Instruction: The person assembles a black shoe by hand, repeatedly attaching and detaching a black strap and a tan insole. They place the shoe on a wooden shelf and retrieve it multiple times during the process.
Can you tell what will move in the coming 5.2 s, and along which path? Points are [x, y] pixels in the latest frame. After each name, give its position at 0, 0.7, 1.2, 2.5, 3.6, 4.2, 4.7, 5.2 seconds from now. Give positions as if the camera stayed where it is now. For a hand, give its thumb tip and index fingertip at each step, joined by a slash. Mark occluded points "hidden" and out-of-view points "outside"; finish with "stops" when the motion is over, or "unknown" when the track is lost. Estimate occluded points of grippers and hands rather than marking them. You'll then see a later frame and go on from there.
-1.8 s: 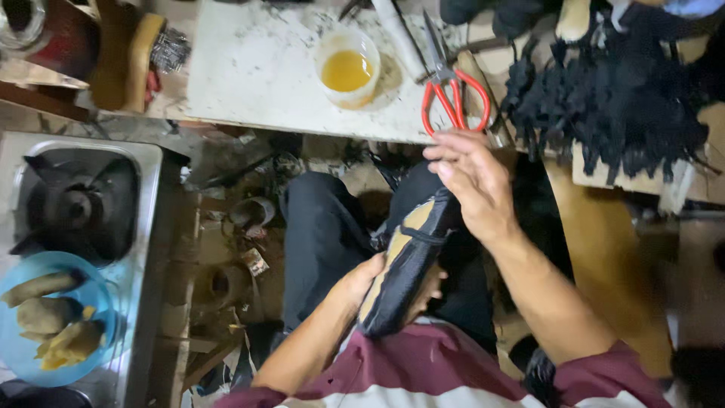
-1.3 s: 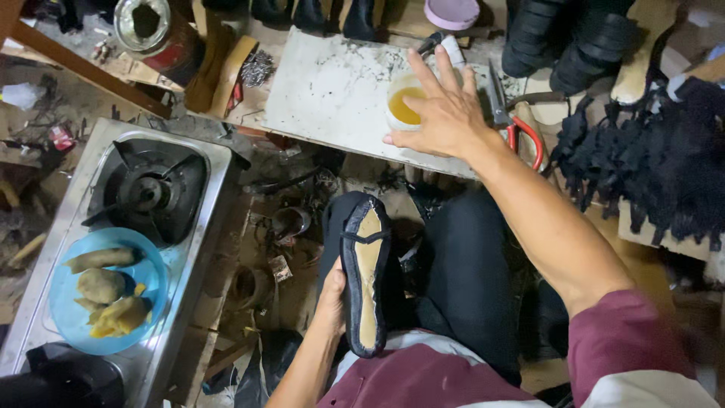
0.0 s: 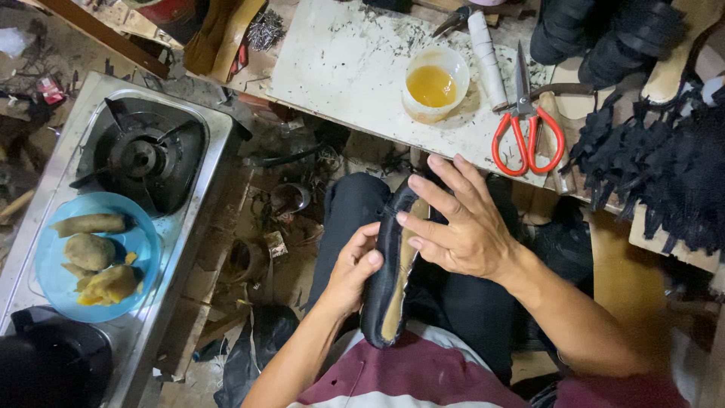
black shoe on a wooden last: [397, 261] [384, 254] [366, 252] [388, 248] [414, 238] stops
tan insole strip: [237, 36] [237, 36] [237, 36] [237, 36] [233, 21] [236, 21] [230, 15] outside
left hand: [378, 254]/[389, 226] [351, 237]/[384, 222] [325, 240]/[370, 231] [369, 239]/[390, 217] [227, 67]/[213, 61] [227, 67]/[210, 61] [221, 57]/[209, 56] [218, 47]/[214, 47]
right hand: [412, 240]/[404, 220] [434, 206]/[432, 187] [406, 123]/[427, 88] [413, 240]/[411, 215] [478, 245]/[487, 218] [477, 245]/[485, 218] stops

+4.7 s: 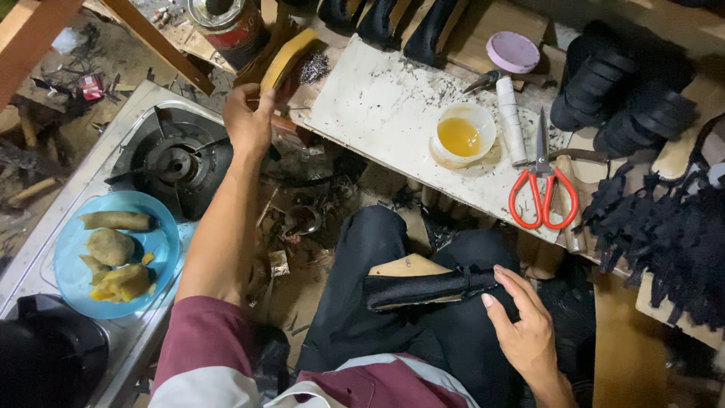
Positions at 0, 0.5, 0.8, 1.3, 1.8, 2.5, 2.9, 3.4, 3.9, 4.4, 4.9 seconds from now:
black shoe on a wooden last: [431, 283] [428, 284] [420, 290] [435, 294] [436, 274] [432, 273] [432, 274] [439, 278] [441, 284] [464, 318] [459, 325]
tan insole strip: [285, 57] [283, 27] [434, 224] [487, 280] [452, 288] [439, 283] [440, 282] [450, 287] [448, 291] [475, 339] [473, 348]
left hand: [269, 89]/[257, 87] [270, 82]/[265, 81] [363, 232]/[366, 227] [382, 316]/[384, 279] [376, 269]/[386, 255] [389, 280]/[387, 256] [397, 281]/[387, 261] [417, 289]/[412, 257] [443, 298]/[454, 255] [448, 340]/[456, 285] [445, 346]/[450, 293]
right hand: [488, 297]/[498, 273] [484, 295]/[496, 269] [476, 286]/[496, 253] [514, 291]/[511, 287] [478, 290]/[479, 285] [468, 281]/[469, 277] [467, 281]/[468, 277] [471, 283]/[475, 282] [472, 287]/[493, 273] [457, 314]/[527, 274] [476, 306]/[502, 270]

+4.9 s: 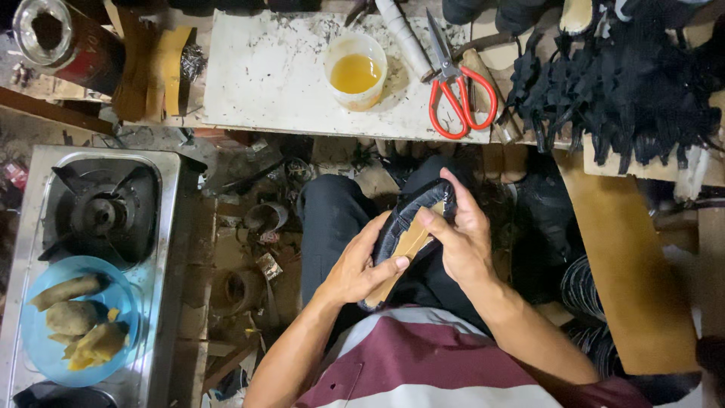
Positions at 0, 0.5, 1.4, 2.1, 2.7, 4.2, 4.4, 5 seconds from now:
black shoe on a wooden last: [410, 238] [340, 235] [325, 224] [341, 219] [341, 228] outside outside outside
tan insole strip: [406, 249] [340, 232] [337, 222] [354, 218] [352, 224] outside hidden hidden
left hand: [406, 263]/[398, 213] [310, 228]/[350, 220] [303, 220]/[329, 190] [321, 212]/[340, 183] [322, 219]/[346, 193] outside outside outside
right hand: [424, 214]/[442, 172] [391, 144]/[397, 116] [363, 175]/[342, 164] [363, 209]/[348, 175] [376, 207]/[367, 180] [401, 219]/[397, 186] [400, 220]/[392, 190] [394, 223]/[385, 197]

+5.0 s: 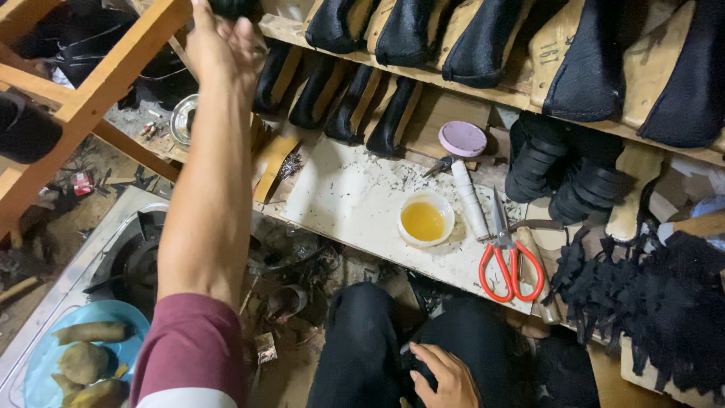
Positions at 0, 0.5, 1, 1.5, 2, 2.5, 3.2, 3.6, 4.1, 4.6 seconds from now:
black shoe on a wooden last: [339, 23] [352, 27] [323, 25] [338, 17] [289, 24] [395, 273] outside outside stops
left hand: outside outside/[359, 11] [327, 29]/outside [356, 19]/outside [299, 17]/outside [386, 355]/[339, 293] outside/[457, 404] outside outside unknown
right hand: [416, 374]/[412, 342] [412, 377]/[410, 343] [411, 381]/[410, 352] [390, 131]/[367, 88] [362, 51]/outside [380, 301]/[448, 232] outside/[554, 393] [653, 365]/[689, 339] [695, 351]/[723, 336] [711, 355]/outside

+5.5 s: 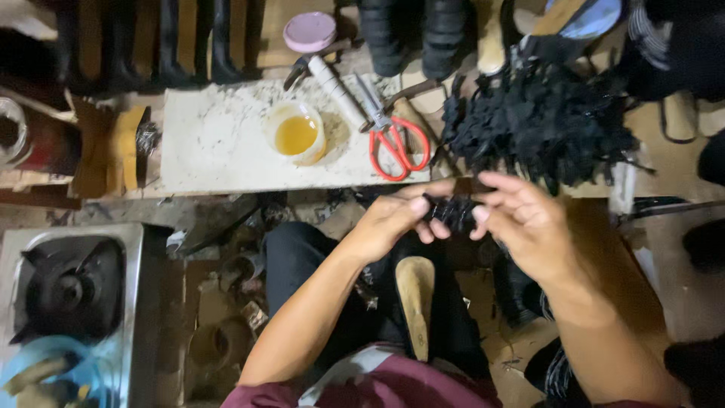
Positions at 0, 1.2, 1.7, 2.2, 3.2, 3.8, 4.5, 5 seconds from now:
black shoe on a wooden last: [416, 286] [416, 286] [416, 286] [416, 286] [416, 286] [393, 302] [394, 328] [432, 307]
black ruffled strap: [451, 213] [403, 248] [408, 253] [409, 254] [407, 254] [386, 274] [372, 311] [434, 277]
left hand: [428, 207]/[448, 188] [377, 246]/[386, 253] [384, 249]/[389, 263] [382, 251]/[384, 262] [380, 254]/[380, 260] [365, 266]/[366, 270] [378, 281]/[377, 287] [413, 269]/[413, 272]
right hand: [482, 213]/[485, 175] [446, 245]/[450, 223] [449, 252]/[454, 233] [450, 254]/[454, 239] [445, 254]/[449, 242] [426, 269]/[431, 253] [408, 321]/[390, 265] [442, 244]/[444, 220]

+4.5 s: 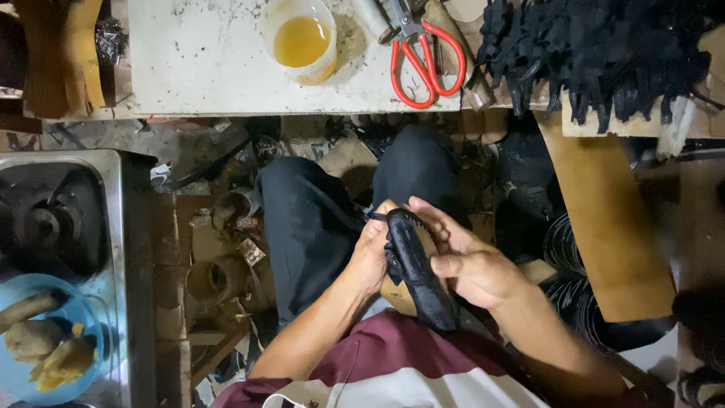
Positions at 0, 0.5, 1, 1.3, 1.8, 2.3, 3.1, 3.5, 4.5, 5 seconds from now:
black shoe on a wooden last: [417, 270] [456, 248] [467, 258] [464, 273] [460, 279] [401, 241] [289, 234] [303, 218] [307, 225] [306, 224]
black ruffled strap: [392, 252] [460, 217] [477, 238] [470, 289] [461, 291] [408, 215] [277, 196] [283, 180] [293, 181] [291, 181]
left hand: [398, 220]/[395, 227] [436, 208]/[436, 211] [451, 228]/[451, 221] [460, 283]/[478, 237] [452, 268]/[468, 242] [362, 221]/[433, 223] [256, 242]/[270, 193] [279, 227]/[277, 176] [260, 224]/[300, 184] [263, 229]/[299, 181]
right hand: [438, 263]/[413, 203] [475, 180]/[476, 154] [497, 197]/[486, 168] [525, 245]/[496, 192] [521, 257]/[488, 207] [424, 143]/[397, 112] [288, 64]/[305, 30] [302, 200]/[279, 177] [349, 189]/[331, 159] [342, 193]/[327, 165]

